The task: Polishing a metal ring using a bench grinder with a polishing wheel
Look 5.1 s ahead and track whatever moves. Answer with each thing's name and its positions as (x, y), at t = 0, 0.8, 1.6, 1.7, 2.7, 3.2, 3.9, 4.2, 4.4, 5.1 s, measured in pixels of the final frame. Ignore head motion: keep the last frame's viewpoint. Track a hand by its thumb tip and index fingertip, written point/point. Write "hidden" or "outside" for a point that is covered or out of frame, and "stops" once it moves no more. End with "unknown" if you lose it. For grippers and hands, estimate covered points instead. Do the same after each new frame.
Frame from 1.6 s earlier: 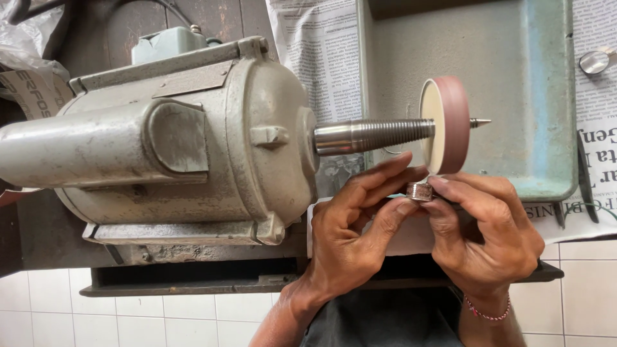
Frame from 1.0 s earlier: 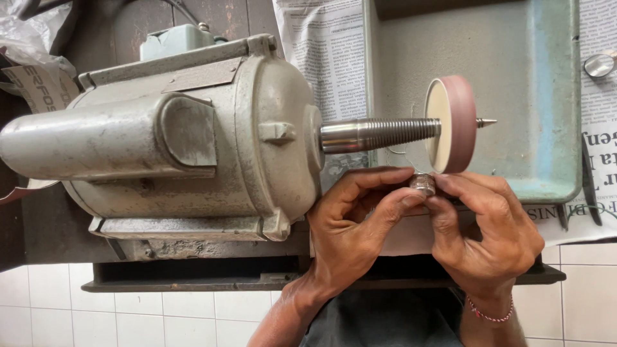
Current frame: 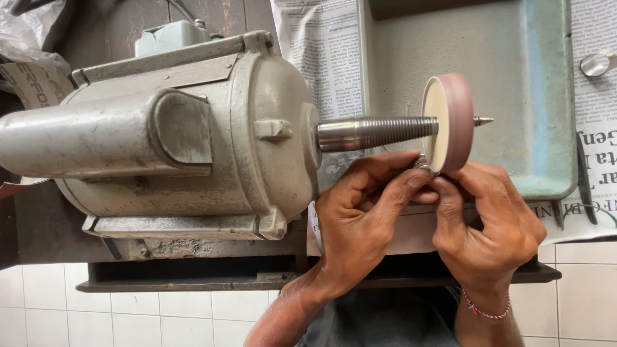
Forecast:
wide silver ring: (424, 166) (423, 165) (424, 173) (424, 172) (422, 164) (426, 176) (424, 166) (423, 164) (425, 167) (417, 182)
left hand: (420, 176)/(416, 158) (419, 176)/(416, 160) (413, 182)/(409, 164) (413, 182)/(409, 164) (418, 173)/(413, 158) (418, 183)/(412, 165) (419, 176)/(415, 160) (420, 173)/(414, 158) (421, 177)/(414, 161) (417, 197)/(416, 160)
right hand: (450, 169)/(448, 167) (449, 167)/(447, 167) (442, 174)/(445, 173) (445, 175)/(444, 172) (445, 165)/(443, 170) (441, 174)/(448, 175) (443, 166)/(446, 172) (444, 165)/(443, 172) (447, 168)/(447, 172) (430, 188)/(435, 189)

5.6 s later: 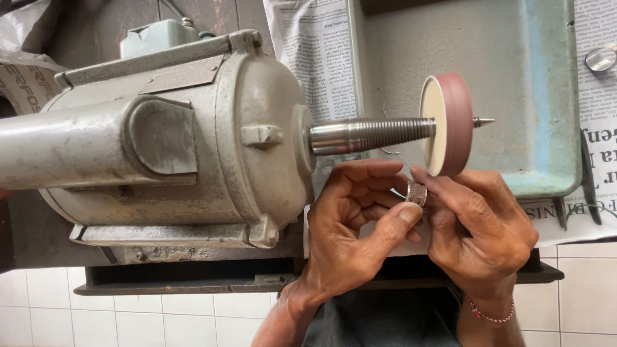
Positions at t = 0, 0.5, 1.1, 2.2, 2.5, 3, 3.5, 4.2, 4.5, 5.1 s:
wide silver ring: (415, 194) (415, 192) (415, 179) (420, 169) (420, 168) (422, 170) (426, 176) (421, 168) (421, 167) (428, 178)
left hand: (415, 210)/(397, 171) (405, 207)/(409, 190) (398, 184)/(408, 166) (404, 173)/(413, 155) (403, 171)/(412, 155) (405, 172)/(414, 156) (408, 181)/(412, 166) (407, 174)/(410, 160) (404, 173)/(409, 160) (408, 182)/(412, 169)
right hand: (440, 188)/(423, 174) (435, 191)/(437, 181) (434, 182)/(438, 181) (441, 172)/(439, 178) (441, 170)/(440, 175) (442, 169)/(440, 177) (444, 175)/(441, 180) (441, 169)/(439, 178) (440, 167)/(439, 180) (445, 174)/(442, 181)

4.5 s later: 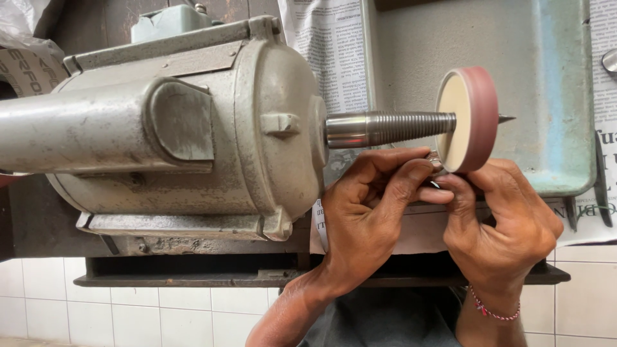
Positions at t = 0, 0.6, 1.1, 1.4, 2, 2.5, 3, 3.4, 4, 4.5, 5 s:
wide silver ring: (436, 162) (443, 173) (437, 190) (437, 184) (440, 171) (437, 166) (439, 167) (437, 180) (427, 177) (428, 175) (433, 172)
left hand: (420, 168)/(424, 155) (424, 177)/(428, 164) (418, 201)/(423, 179) (422, 197)/(422, 176) (426, 180)/(427, 162) (426, 176)/(425, 159) (430, 172)/(428, 160) (426, 196)/(420, 178) (422, 196)/(414, 183) (427, 189)/(420, 162) (436, 187)/(425, 160)
right hand: (456, 163)/(453, 176) (460, 170)/(456, 178) (450, 192)/(452, 181) (453, 179)/(454, 179) (457, 171)/(455, 171) (458, 168)/(454, 170) (460, 169)/(456, 173) (455, 174)/(450, 176) (445, 184)/(451, 183) (441, 182)/(443, 180) (452, 175)/(449, 180)

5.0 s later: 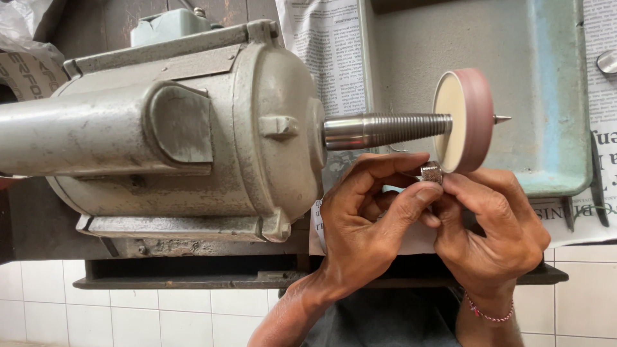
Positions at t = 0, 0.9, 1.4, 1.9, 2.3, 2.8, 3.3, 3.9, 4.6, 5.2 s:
wide silver ring: (431, 173) (432, 169) (432, 167) (430, 167) (425, 192) (432, 191) (438, 190) (430, 182) (432, 175) (433, 173)
left hand: (433, 188)/(423, 161) (434, 183)/(420, 162) (431, 181)/(421, 162) (429, 178)/(423, 159) (423, 205)/(421, 178) (417, 200)/(421, 177) (412, 191)/(425, 178) (424, 198)/(419, 166) (426, 187)/(421, 160) (427, 186)/(420, 161)
right hand: (449, 177)/(447, 181) (454, 178)/(451, 182) (453, 178)/(448, 182) (452, 181)/(444, 178) (454, 188)/(453, 187) (455, 191)/(450, 178) (448, 189)/(465, 188) (448, 190)/(464, 197) (453, 184)/(451, 183) (455, 179)/(451, 181)

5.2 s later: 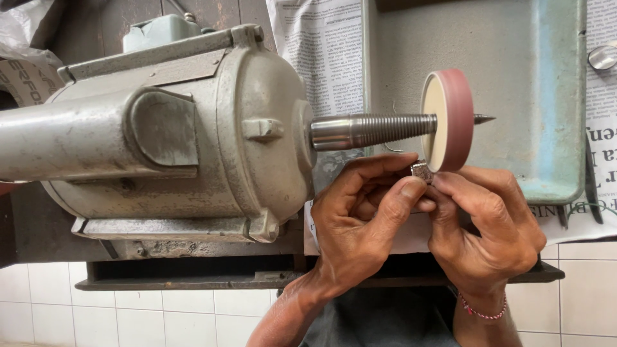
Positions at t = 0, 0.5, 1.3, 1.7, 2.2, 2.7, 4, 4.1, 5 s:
wide silver ring: (421, 173) (421, 168) (415, 187) (416, 187) (411, 184) (407, 186) (414, 200) (409, 195) (423, 192)
grey-green plastic tray: (474, 88) (474, 88) (474, 88) (474, 88) (474, 88) (474, 88) (462, 73) (450, 71) (456, 68)
left hand: (415, 186)/(409, 160) (411, 178)/(408, 159) (405, 199)/(402, 175) (407, 202)/(405, 171) (405, 200)/(401, 166) (405, 201)/(399, 167) (410, 216)/(416, 177) (404, 211)/(410, 172) (407, 204)/(417, 170)
right hand: (443, 178)/(440, 180) (440, 175)/(438, 180) (432, 194)/(433, 189) (431, 194)/(429, 191) (419, 199)/(425, 193) (419, 201)/(423, 194) (414, 220)/(412, 192) (409, 219)/(411, 198) (445, 200)/(444, 179)

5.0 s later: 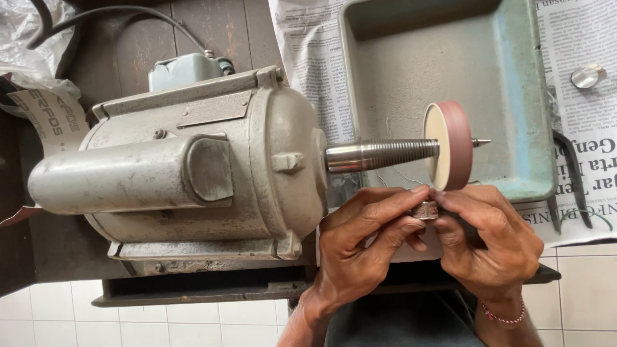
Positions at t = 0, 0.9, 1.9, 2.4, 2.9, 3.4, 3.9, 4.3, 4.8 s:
wide silver ring: (425, 210) (428, 201) (428, 186) (428, 182) (425, 179) (435, 210) stops
left hand: (413, 223)/(420, 193) (420, 214)/(420, 190) (421, 196)/(421, 178) (420, 191)/(419, 173) (422, 189)/(421, 173) (427, 225)/(427, 202) (425, 228)/(426, 206) (431, 232)/(428, 209) (431, 229)/(425, 216)
right hand: (445, 216)/(443, 196) (446, 208)/(449, 199) (447, 192)/(444, 188) (446, 188)/(443, 189) (448, 186)/(445, 185) (450, 218)/(449, 202) stops

